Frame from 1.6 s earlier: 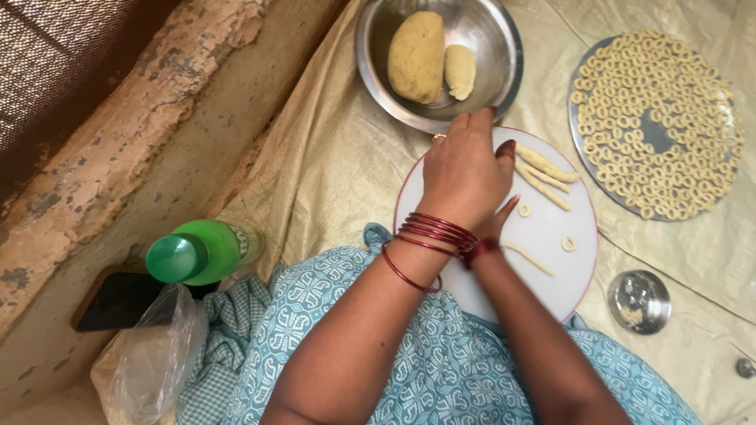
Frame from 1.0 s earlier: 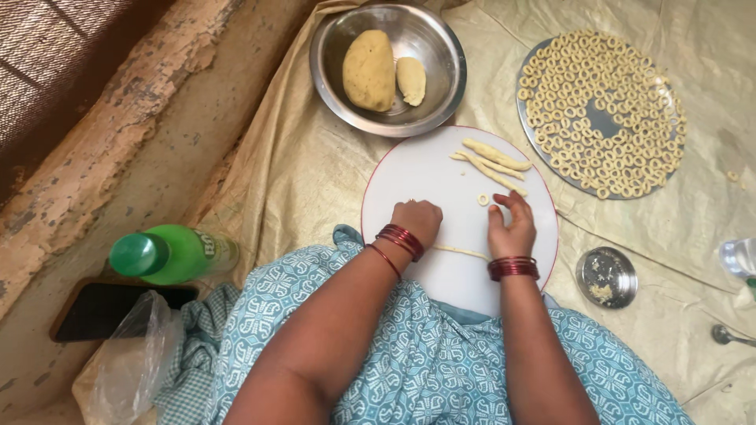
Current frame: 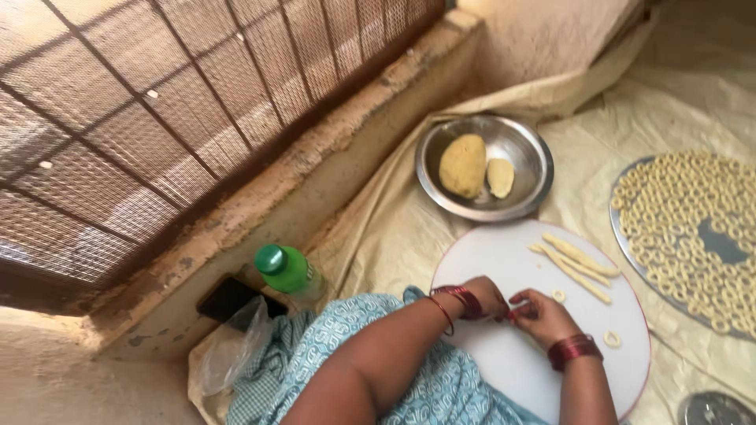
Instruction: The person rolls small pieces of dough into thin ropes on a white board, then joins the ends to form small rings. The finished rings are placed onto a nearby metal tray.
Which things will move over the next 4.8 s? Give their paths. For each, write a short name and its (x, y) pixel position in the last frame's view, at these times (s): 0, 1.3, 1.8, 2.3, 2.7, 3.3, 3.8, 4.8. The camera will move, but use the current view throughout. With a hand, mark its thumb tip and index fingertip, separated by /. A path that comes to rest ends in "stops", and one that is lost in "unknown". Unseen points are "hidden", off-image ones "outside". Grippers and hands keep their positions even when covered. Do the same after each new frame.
small dough piece shaped into a ring: hidden (513, 280) (515, 270) (533, 271) stops
left hand: (506, 315)/(499, 317) (511, 259)/(515, 266) (512, 249)/(515, 260) (519, 259)/(524, 259) (525, 273)/(533, 256) (529, 274)/(529, 266) (526, 275)/(528, 274) (524, 274)/(526, 273)
right hand: (514, 322)/(511, 306) (521, 295)/(520, 283) (517, 286)/(519, 272) (540, 278)/(549, 268) (544, 277)/(541, 267) (541, 278)/(545, 265) (541, 279)/(541, 269) (544, 278)/(550, 263)

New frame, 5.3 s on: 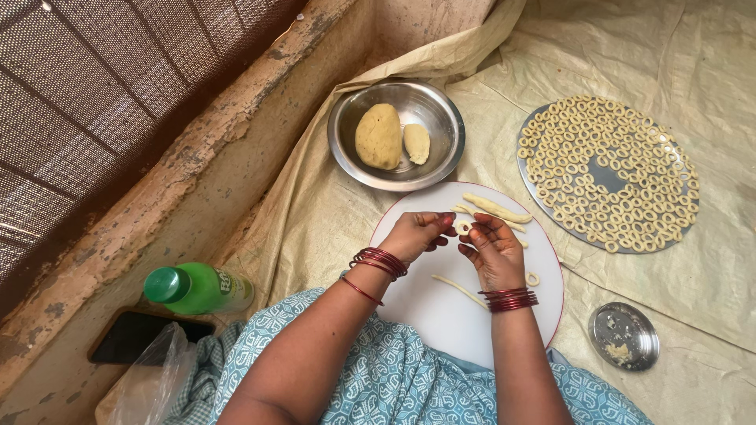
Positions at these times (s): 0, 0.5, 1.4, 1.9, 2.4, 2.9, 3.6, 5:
thin dough rope: (459, 288) (459, 288) (459, 288) (445, 279) (452, 272) (473, 290) (473, 275) (473, 275)
small dough piece shaped into a ring: (463, 228) (458, 230) (507, 257) stops
short dough strand: hidden hidden hidden hidden hidden (433, 265) (455, 237) (470, 235)
left hand: (451, 221)/(455, 226) (449, 230)/(453, 228) (446, 225)/(445, 224) (440, 252)/(441, 238) (449, 265)/(447, 259) (441, 250)/(444, 251) (445, 221)/(449, 223) (455, 234)/(457, 219)
right hand: (473, 233)/(476, 218) (470, 234)/(470, 220) (536, 247)/(539, 245) (455, 289)/(457, 283) (459, 260)/(458, 252) (462, 275)/(458, 269) (457, 245)/(459, 228) (482, 236)/(482, 225)

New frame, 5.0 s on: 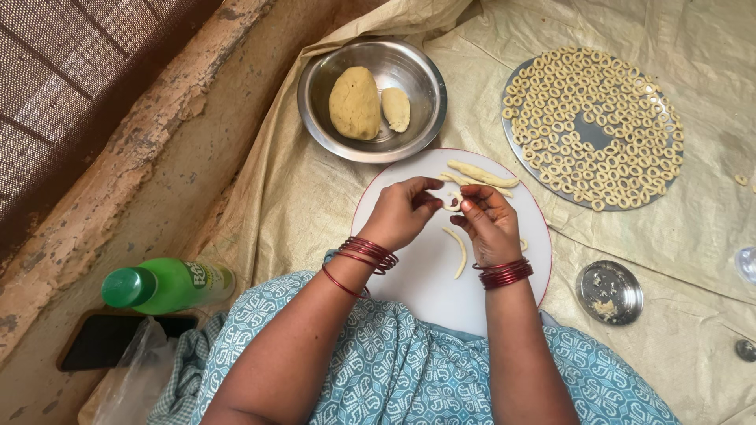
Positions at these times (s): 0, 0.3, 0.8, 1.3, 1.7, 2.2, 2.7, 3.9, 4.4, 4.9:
short dough strand: (452, 204) (433, 221) (403, 247) (407, 251) hidden hidden hidden hidden hidden (427, 248)
left hand: (436, 205)/(438, 189) (418, 197)/(411, 183) (403, 172)/(394, 162) (394, 160)/(384, 148) (390, 150)/(379, 141) (393, 151)/(374, 131) (398, 152)/(378, 123) (399, 154)/(377, 125) (401, 160)/(379, 130) (403, 163)/(382, 134)
right hand: (465, 206)/(464, 193) (424, 228)/(424, 214) (425, 223)/(428, 219) (417, 249)/(415, 241) (391, 248)/(388, 221) (362, 222)/(359, 188) (376, 256)/(374, 242) (420, 304)/(420, 262) (380, 237)/(389, 204) (436, 284)/(448, 244)

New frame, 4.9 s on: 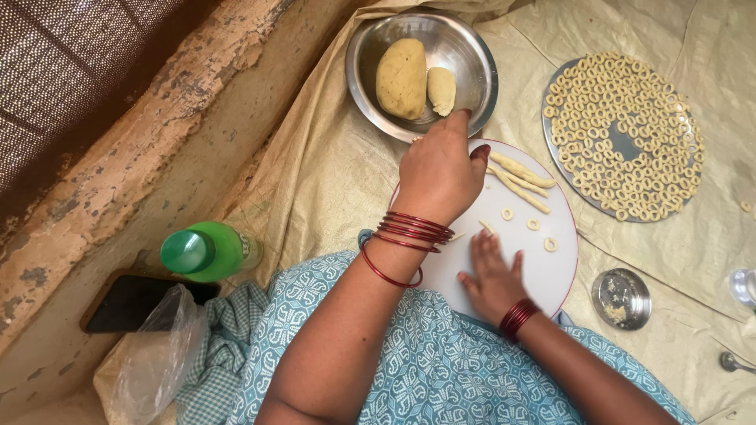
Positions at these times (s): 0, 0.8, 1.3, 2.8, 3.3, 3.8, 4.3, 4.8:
short dough strand: (456, 237) hidden hidden (551, 288) (541, 309) (529, 309) (530, 298) (537, 297)
left hand: (485, 151)/(465, 116) (487, 150)/(467, 118) (486, 155)/(467, 131) (559, 302)/(560, 299) (554, 316)/(559, 311) (540, 304)/(545, 307) (537, 310)/(540, 311) (536, 307)/(543, 318)
right hand: (462, 275)/(478, 236) (436, 276)/(450, 239) (423, 260)/(425, 231) (610, 320)/(603, 290) (579, 310)/(572, 292) (569, 311)/(565, 299) (571, 309)/(553, 289) (558, 311)/(538, 294)

